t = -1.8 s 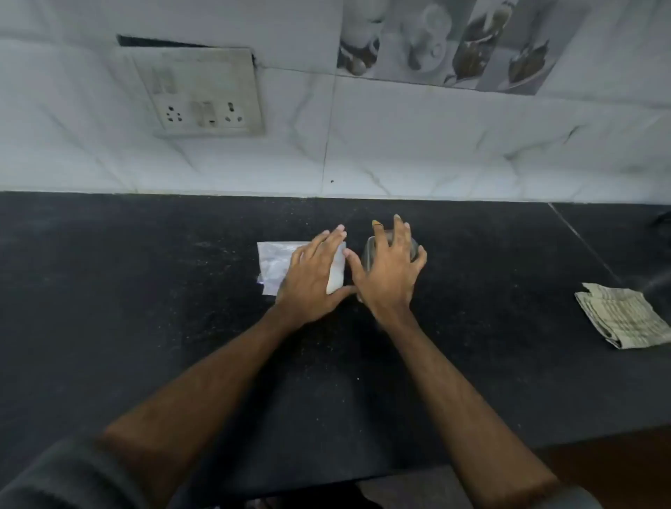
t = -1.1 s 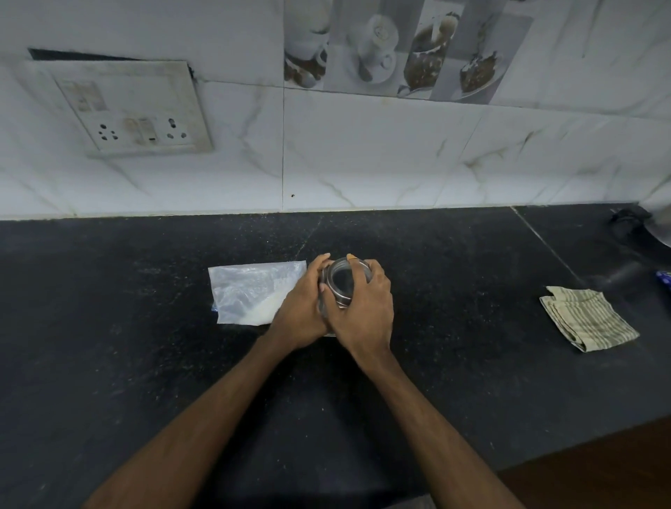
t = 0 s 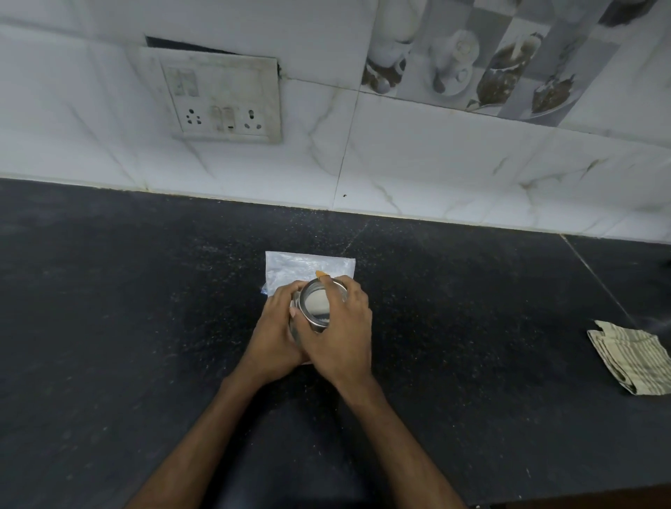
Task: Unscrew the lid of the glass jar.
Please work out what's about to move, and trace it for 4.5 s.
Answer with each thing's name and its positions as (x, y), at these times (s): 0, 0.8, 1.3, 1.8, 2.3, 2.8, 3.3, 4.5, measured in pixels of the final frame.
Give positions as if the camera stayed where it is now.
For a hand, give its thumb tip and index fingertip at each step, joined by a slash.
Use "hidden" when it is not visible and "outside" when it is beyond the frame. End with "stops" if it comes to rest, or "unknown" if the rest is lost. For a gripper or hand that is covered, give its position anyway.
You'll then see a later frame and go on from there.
right hand: (295, 307)/(321, 272) (288, 312)/(319, 272) (301, 317)/(314, 274) (293, 316)/(330, 256) (294, 321)/(313, 257) (297, 322)/(316, 266) (296, 321)/(317, 258) (302, 323)/(312, 265)

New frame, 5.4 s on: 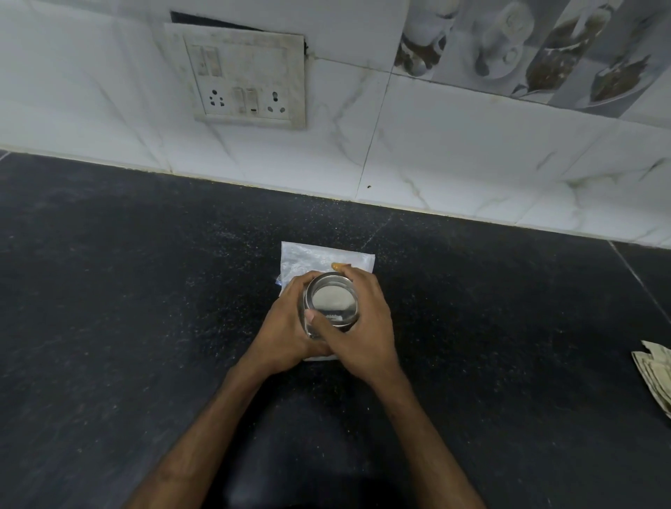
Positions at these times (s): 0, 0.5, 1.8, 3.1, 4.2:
round metal-rimmed jar lid: (332, 299) (334, 298) (330, 302) (330, 303) (398, 293)
right hand: (307, 313)/(338, 263) (307, 324)/(339, 249) (313, 324)/(315, 271) (308, 330)/(308, 268) (381, 304)/(407, 292)

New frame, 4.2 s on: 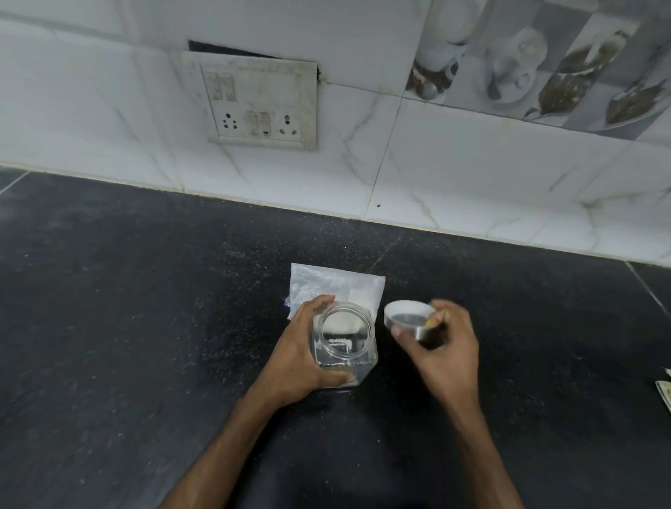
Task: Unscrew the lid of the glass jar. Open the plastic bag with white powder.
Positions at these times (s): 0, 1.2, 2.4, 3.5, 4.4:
round metal-rimmed jar lid: (410, 319) (396, 348) stops
zip bag of white powder: (334, 294) (337, 262) (307, 238) (286, 221) (344, 205)
left hand: (353, 379)/(336, 298) (297, 242)/(294, 232) (309, 192)/(305, 173) (234, 142)/(239, 136) (391, 132)/(383, 133)
right hand: (393, 331)/(420, 319) (374, 263)/(388, 248) (317, 206)/(319, 195) (374, 208)/(375, 205) (440, 201)/(467, 154)

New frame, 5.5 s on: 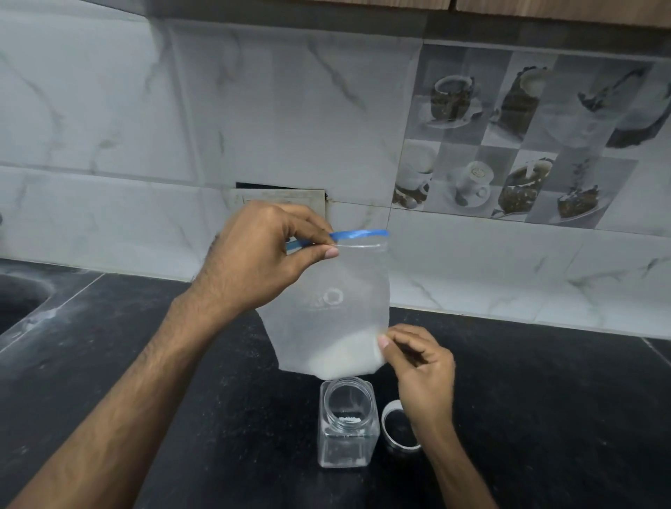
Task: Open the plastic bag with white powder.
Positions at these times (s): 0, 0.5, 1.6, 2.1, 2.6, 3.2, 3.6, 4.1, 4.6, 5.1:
zip bag of white powder: (329, 306) (342, 298) (325, 335) (318, 322) (338, 305) (342, 304) (341, 307) (361, 313) (389, 324) (420, 353)
left hand: (339, 247)/(336, 243) (318, 254)/(319, 252) (328, 280)/(330, 278) (309, 266)/(308, 260) (298, 274)/(300, 268) (297, 271)/(298, 264) (299, 270)/(300, 262) (313, 283)/(315, 272) (342, 306)/(344, 298) (354, 354)/(359, 347)
right hand: (376, 343)/(379, 333) (410, 310)/(412, 305) (417, 327)/(417, 311) (363, 359)/(362, 348) (394, 316)/(400, 312) (415, 320)/(433, 293) (421, 320)/(443, 295) (436, 315)/(451, 297) (478, 314)/(466, 322) (487, 341)/(490, 332)

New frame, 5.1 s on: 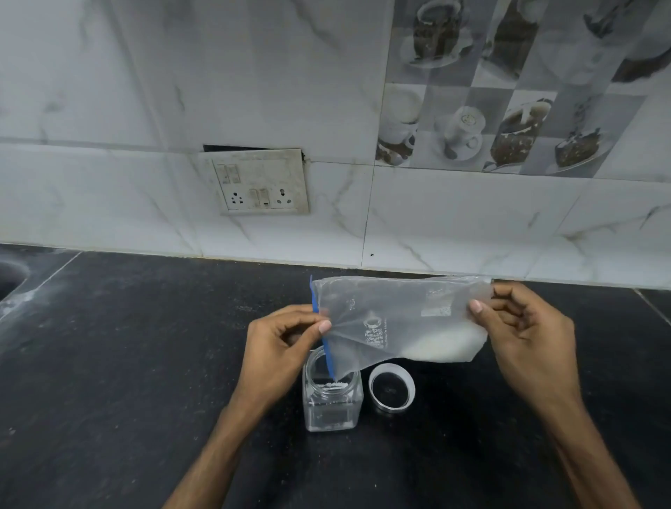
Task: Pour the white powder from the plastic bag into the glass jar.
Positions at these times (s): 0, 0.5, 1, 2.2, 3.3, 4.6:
zip bag of white powder: (398, 320) (388, 324) (384, 322) (376, 325) (369, 325) (371, 330)
left hand: (329, 324)/(333, 317) (340, 380)/(341, 371) (336, 367)/(338, 354) (322, 351)/(325, 339) stops
right hand: (471, 304)/(473, 294) (467, 297)/(462, 280) (457, 294)/(455, 274) (449, 289)/(452, 271) (441, 289)/(443, 278) (443, 298)/(447, 286)

